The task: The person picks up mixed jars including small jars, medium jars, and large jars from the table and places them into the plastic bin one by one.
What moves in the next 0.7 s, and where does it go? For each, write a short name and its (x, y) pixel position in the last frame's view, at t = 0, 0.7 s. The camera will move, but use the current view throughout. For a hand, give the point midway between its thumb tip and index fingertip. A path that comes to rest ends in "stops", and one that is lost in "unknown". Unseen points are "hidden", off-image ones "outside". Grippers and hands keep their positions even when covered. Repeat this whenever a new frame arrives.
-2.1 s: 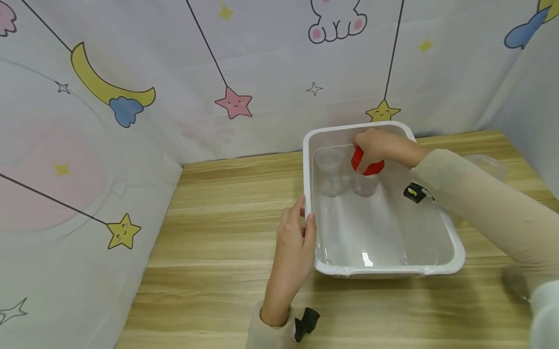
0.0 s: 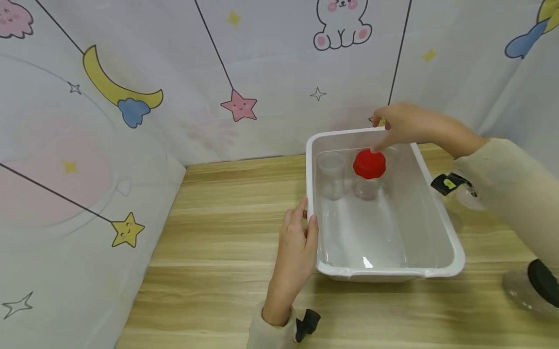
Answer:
right hand: (366, 141) (393, 128)

